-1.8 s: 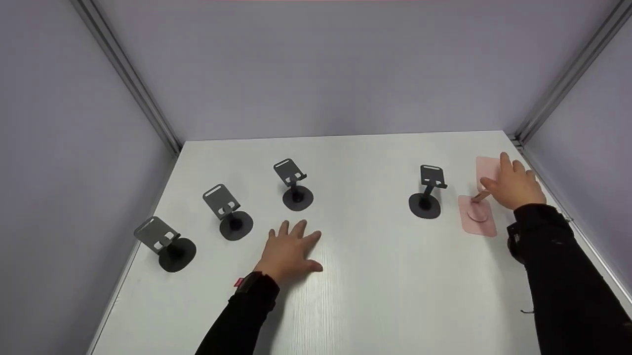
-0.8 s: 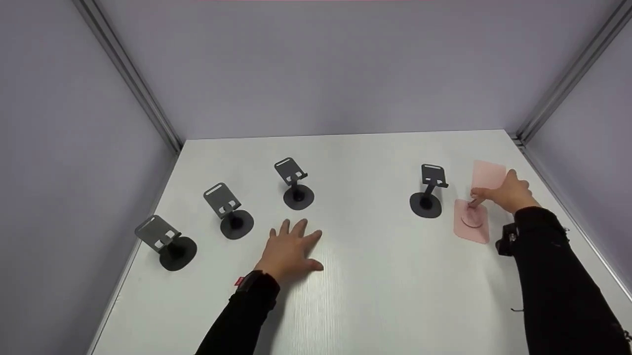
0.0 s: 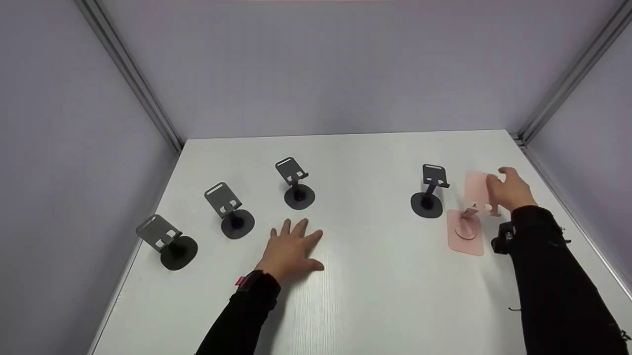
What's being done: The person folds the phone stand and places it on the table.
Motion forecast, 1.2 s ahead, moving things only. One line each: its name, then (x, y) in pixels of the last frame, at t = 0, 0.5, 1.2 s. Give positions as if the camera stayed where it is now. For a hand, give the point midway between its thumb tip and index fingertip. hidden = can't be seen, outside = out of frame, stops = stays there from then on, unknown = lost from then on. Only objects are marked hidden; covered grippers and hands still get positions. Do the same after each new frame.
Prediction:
pink phone stand: (472, 211) (470, 216) (477, 163)
right hand: (496, 174) (493, 180) (502, 136)

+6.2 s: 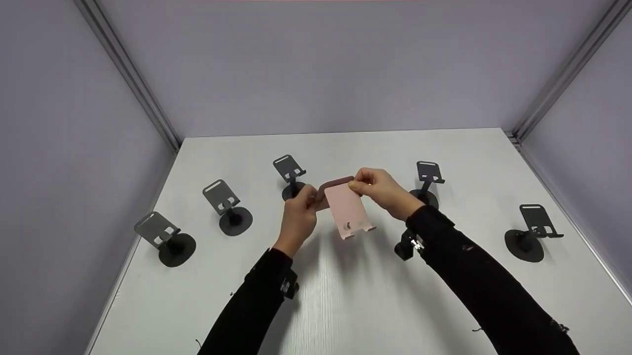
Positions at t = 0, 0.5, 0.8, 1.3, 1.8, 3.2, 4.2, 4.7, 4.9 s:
pink phone stand: (345, 207) (345, 208) (344, 207) (341, 206) (333, 202) stops
left hand: (319, 200) (317, 202) (319, 200) (315, 200) (306, 199) (301, 200) (307, 201) stops
right hand: (351, 188) (350, 189) (350, 188) (349, 192) (352, 207) (349, 217) (348, 220) stops

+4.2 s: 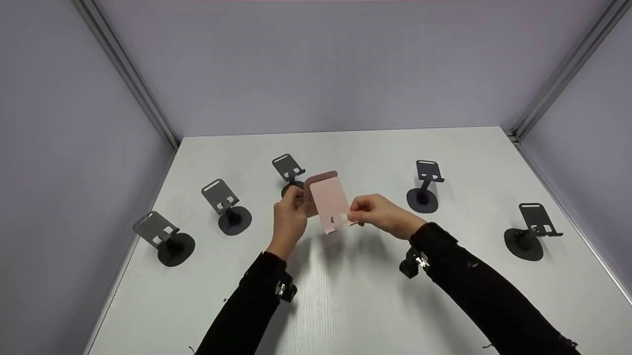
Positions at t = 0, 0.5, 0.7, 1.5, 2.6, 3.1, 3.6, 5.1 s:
pink phone stand: (328, 202) (329, 203) (330, 203) (332, 205) (335, 206) (337, 211) (339, 217) (375, 239)
left hand: (306, 200) (308, 201) (310, 202) (318, 205) (323, 209) (322, 214) (324, 219) (300, 236)
right hand: (348, 219) (349, 221) (349, 221) (351, 223) (350, 226) (351, 231) (353, 222) (390, 241)

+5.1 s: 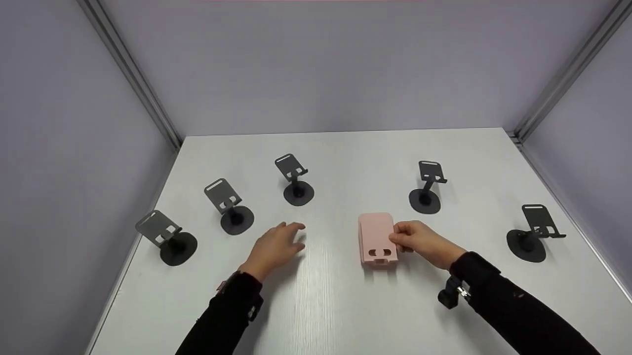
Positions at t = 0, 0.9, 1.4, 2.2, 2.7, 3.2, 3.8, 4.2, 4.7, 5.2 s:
pink phone stand: (377, 240) (398, 258) (401, 263) stops
right hand: (393, 241) (413, 258) (417, 263) (418, 265) (418, 250) (439, 219) (504, 197) (536, 208) (539, 222) (536, 210)

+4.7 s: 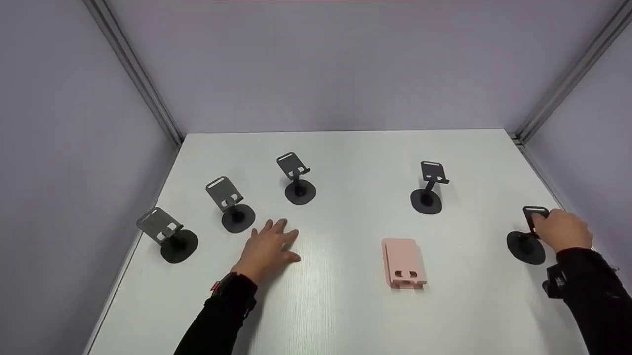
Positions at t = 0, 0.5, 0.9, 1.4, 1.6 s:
dark gray phone stand with round base: (531, 235) (528, 232) (525, 223) (503, 196) (484, 186)
right hand: (541, 224) (538, 211) (532, 201) (508, 175) (489, 169)

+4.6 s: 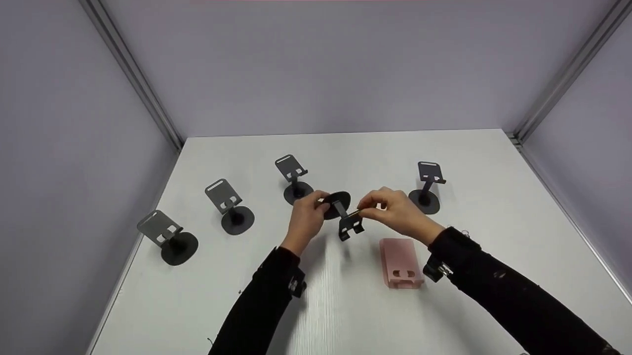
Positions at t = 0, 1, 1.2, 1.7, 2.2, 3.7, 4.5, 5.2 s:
right hand: (357, 213) (358, 219) (357, 219) (356, 219) (355, 215) (353, 212) (352, 221) (350, 232)

